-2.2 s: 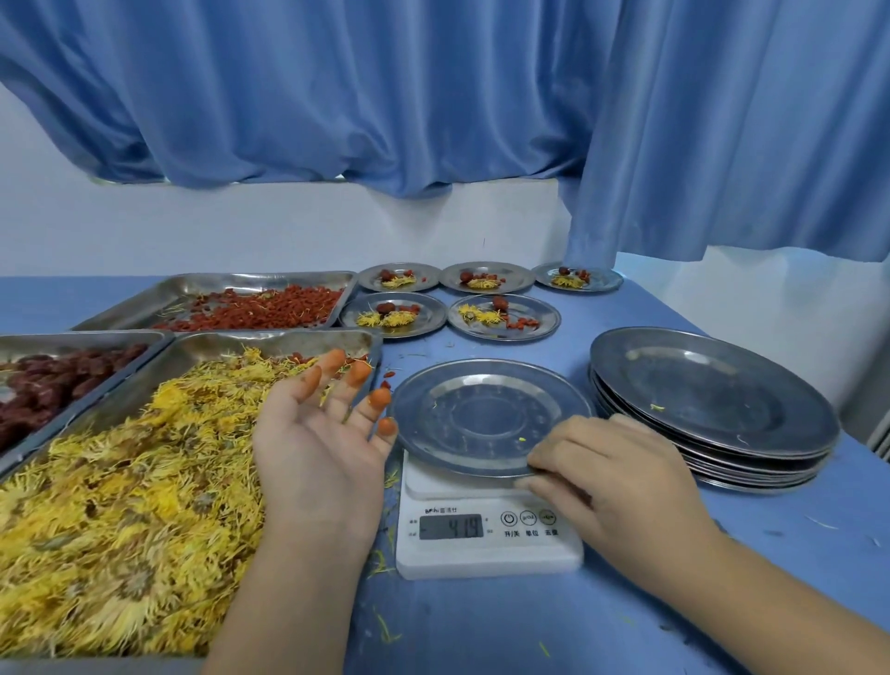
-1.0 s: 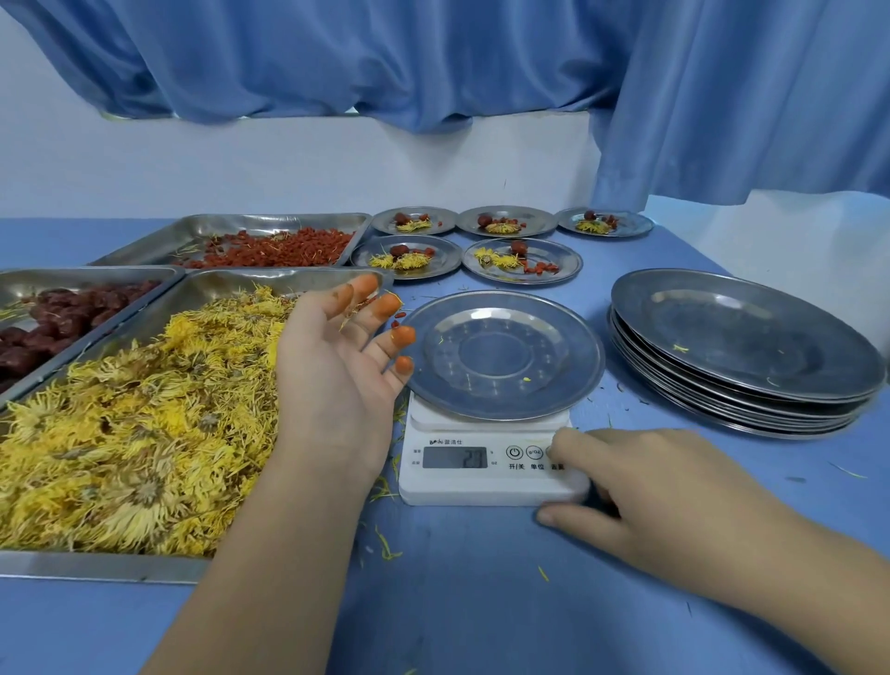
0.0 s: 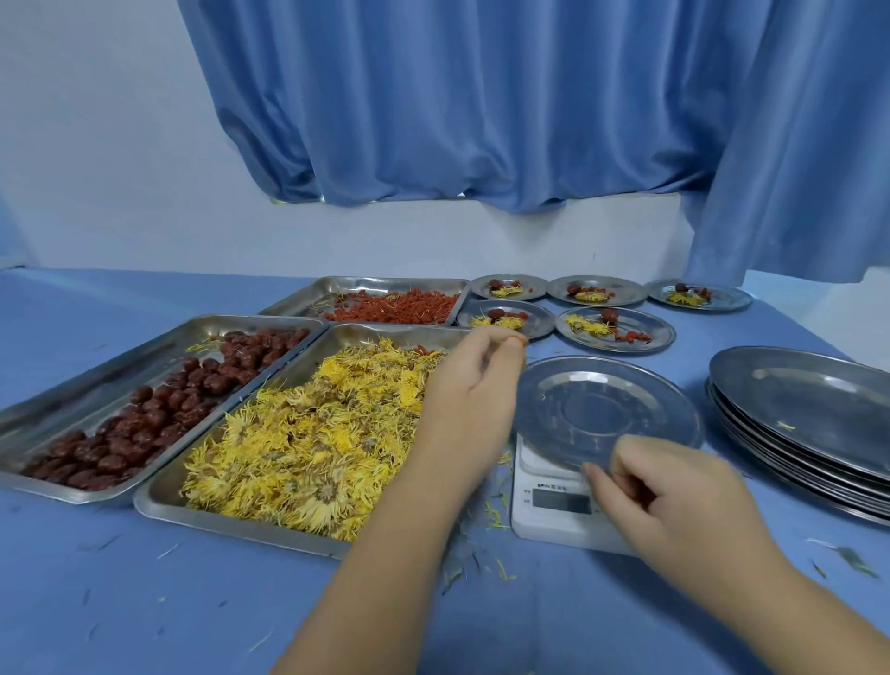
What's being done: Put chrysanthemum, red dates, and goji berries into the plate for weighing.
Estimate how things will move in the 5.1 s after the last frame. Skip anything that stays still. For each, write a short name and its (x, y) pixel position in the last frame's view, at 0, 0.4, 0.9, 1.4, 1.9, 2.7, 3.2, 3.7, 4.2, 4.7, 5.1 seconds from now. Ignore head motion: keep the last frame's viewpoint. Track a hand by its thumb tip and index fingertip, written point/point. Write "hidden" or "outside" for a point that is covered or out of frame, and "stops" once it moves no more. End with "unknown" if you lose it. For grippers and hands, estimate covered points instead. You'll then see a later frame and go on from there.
pale dried chrysanthemum: hidden hidden hidden (351, 367) (372, 360) (353, 350) (492, 363) (588, 391) (602, 397) (615, 404) (615, 404)
left hand: (518, 337)/(539, 345) (353, 365)/(352, 360) (325, 357)/(336, 343) (349, 341)/(354, 341) (371, 343)/(364, 349) (335, 329)/(337, 331) (484, 334)/(501, 342) (607, 360)/(608, 361) (559, 337)/(576, 334) (316, 297)/(331, 304) (227, 367)/(244, 357)
right hand: (586, 470)/(647, 500) (567, 489)/(619, 512) (581, 483)/(638, 506) (577, 490)/(633, 512) (561, 487)/(616, 511) (372, 399)/(387, 364) (596, 400)/(597, 391) (665, 387)/(666, 390) (628, 411)/(624, 418) (470, 404)/(465, 404) (467, 418)/(465, 422)

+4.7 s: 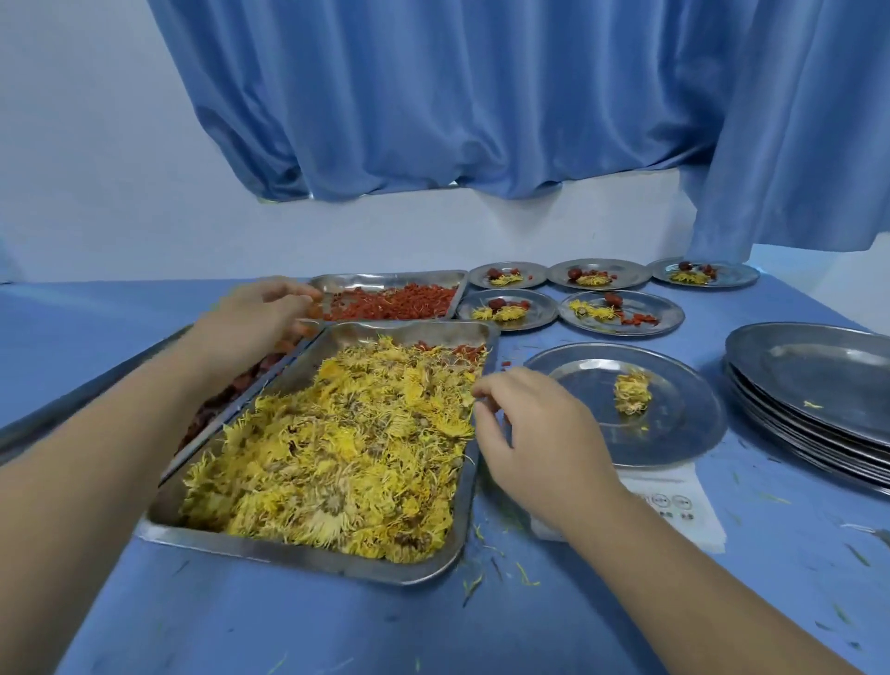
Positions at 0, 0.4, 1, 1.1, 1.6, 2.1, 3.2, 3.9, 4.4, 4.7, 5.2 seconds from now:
dried red date: hidden hidden hidden hidden (433, 330) (579, 377) (572, 418) stops
left hand: (308, 297)/(324, 304) (221, 376)/(239, 364) (209, 398)/(227, 383) (215, 388)/(228, 369) (440, 324)/(455, 304) (588, 382)/(610, 355) (422, 304)/(432, 299) (421, 319)/(433, 324) (417, 300)/(434, 301) (423, 300)/(433, 298) (419, 300)/(428, 294)
right hand: (478, 401)/(472, 401) (475, 416)/(472, 419) (470, 416)/(466, 423) (473, 413)/(468, 421) (623, 347)/(604, 357) (691, 339)/(680, 360) (578, 286)/(574, 287) (575, 288)/(574, 292) (579, 288)/(574, 295) (575, 289)/(573, 296) (573, 292)/(568, 296)

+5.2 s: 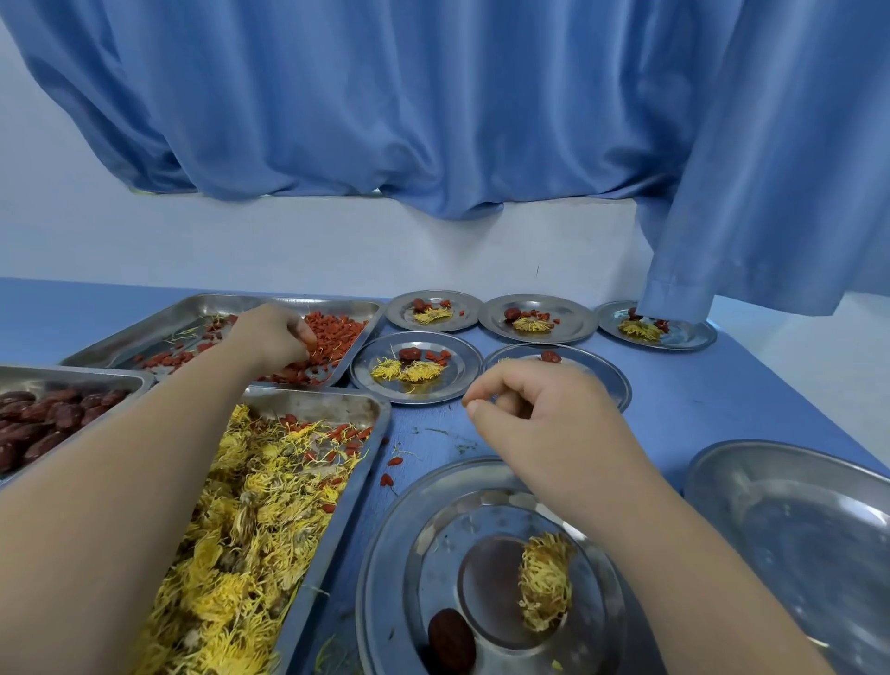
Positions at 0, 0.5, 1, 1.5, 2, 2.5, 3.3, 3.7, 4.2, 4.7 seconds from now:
pinch of goji berries: (305, 348) (332, 342) (468, 464) (474, 549) stops
left hand: (299, 353)/(309, 347) (331, 346)/(342, 331) (474, 478)/(494, 457) (503, 516)/(518, 478) (482, 512)/(504, 471) (494, 475)/(509, 458) (478, 526)/(531, 493) (441, 465)/(472, 450) (353, 488)/(408, 454) (305, 487)/(392, 446)
right hand: (474, 404)/(462, 417) (483, 389)/(473, 402) (511, 345)/(499, 353) (518, 334)/(508, 350) (502, 354)/(498, 371) (502, 356)/(498, 374) (502, 348)/(504, 373) (497, 376)/(498, 395) (449, 543)/(476, 531) (439, 522)/(453, 533)

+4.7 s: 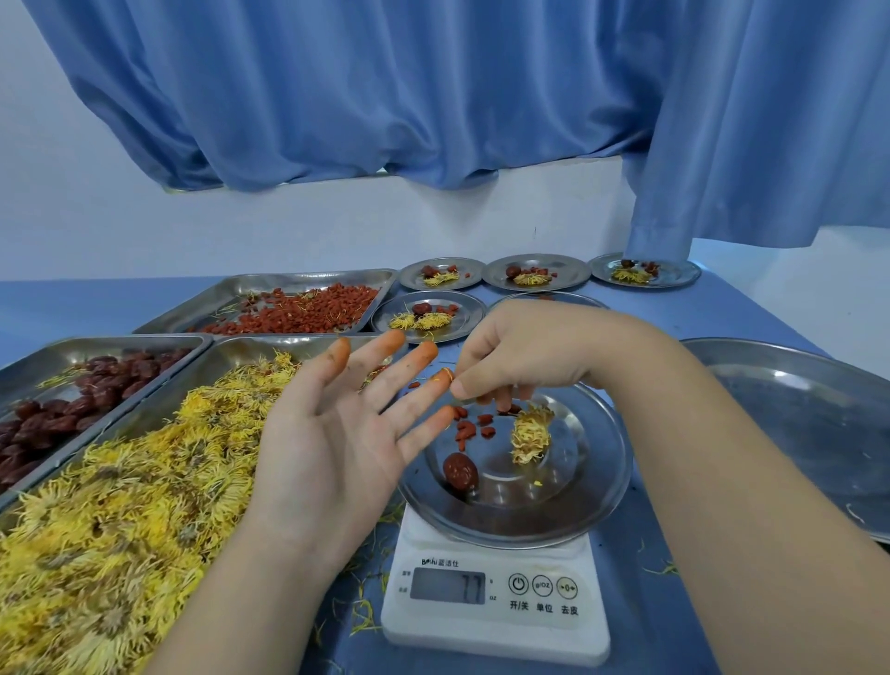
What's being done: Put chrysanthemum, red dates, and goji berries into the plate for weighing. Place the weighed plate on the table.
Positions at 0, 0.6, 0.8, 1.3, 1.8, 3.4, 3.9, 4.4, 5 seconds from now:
small steel plate: (513, 452) (513, 452) (513, 452) (513, 452) (507, 436) (705, 299) (694, 312) stops
pale dried chrysanthemum: (530, 434) (530, 434) (530, 434) (530, 434) (530, 434) (719, 296) (711, 309) (709, 317) (709, 317)
dried red date: (460, 470) (460, 470) (460, 470) (460, 470) (460, 470) (675, 307) (663, 317) stops
pinch of goji berries: (476, 423) (476, 423) (476, 423) (476, 423) (476, 423) (675, 296) (671, 308) stops
left hand: (349, 342)/(406, 332) (349, 348)/(397, 335) (359, 341)/(397, 332) (378, 358)/(397, 350) (364, 349)/(395, 342) (460, 225)/(528, 215) (477, 225)/(539, 214) (533, 231)/(574, 225) (616, 260)/(664, 262)
right hand: (445, 387)/(456, 398) (486, 374)/(499, 390) (513, 339)/(499, 359) (603, 481)/(610, 494) (600, 473)/(623, 480) (784, 316)/(778, 302) (757, 329)/(757, 315) (738, 286)/(752, 277) (777, 403)/(763, 403)

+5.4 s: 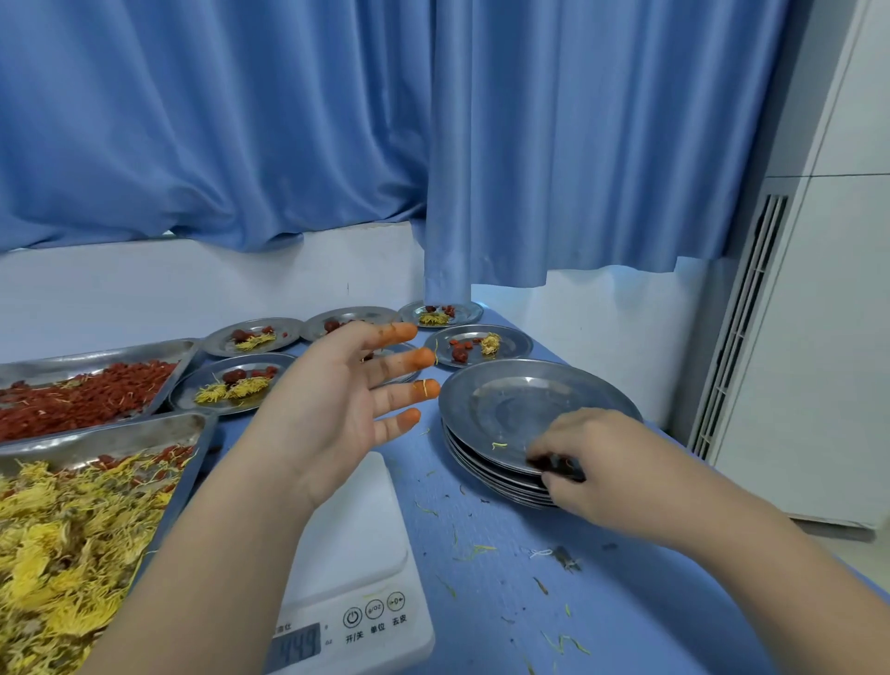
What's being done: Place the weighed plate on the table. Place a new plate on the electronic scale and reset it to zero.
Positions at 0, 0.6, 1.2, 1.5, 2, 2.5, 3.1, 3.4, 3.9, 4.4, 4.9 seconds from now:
large steel plate: (538, 415) (534, 418) (517, 394) (384, 453) (336, 506) (313, 499) stops
left hand: (389, 330)/(422, 329) (385, 324)/(419, 320) (357, 280)/(396, 279) (145, 370)/(192, 357) (109, 479)/(146, 459) (96, 490)/(136, 466) (120, 510)/(159, 483) (154, 500)/(182, 483) (159, 500)/(184, 481) (166, 506)/(181, 484) (172, 506)/(171, 479)
right hand: (544, 467)/(529, 469) (524, 466)/(525, 455) (557, 425)/(562, 437) (477, 504)/(466, 521) (438, 557)/(418, 577) (405, 576)/(378, 576) (398, 643)/(399, 595) (391, 668)/(389, 603) (374, 661)/(407, 624) (377, 610)/(412, 603) (278, 562)/(333, 606)

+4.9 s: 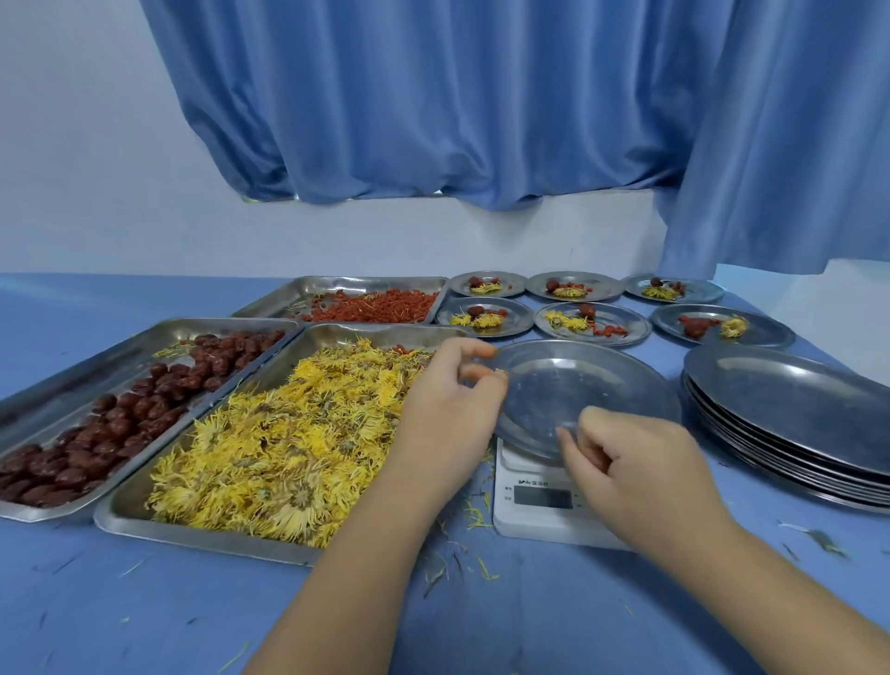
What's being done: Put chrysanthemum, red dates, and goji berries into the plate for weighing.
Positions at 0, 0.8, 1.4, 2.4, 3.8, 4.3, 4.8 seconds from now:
yellow dried chrysanthemum clump: hidden hidden (419, 383) (380, 385) (559, 374) (550, 390) (542, 391)
left hand: (499, 366)/(501, 348) (417, 377)/(439, 368) (429, 398)/(432, 391) (372, 386)/(372, 385) (561, 363)/(560, 357) (536, 379)/(549, 377) (436, 364)/(453, 360)
right hand: (560, 428)/(612, 465) (559, 451)/(608, 483) (559, 452)/(611, 486) (558, 469)/(618, 495) (593, 439)/(646, 450) (592, 433)/(647, 455) (513, 417)/(556, 452)

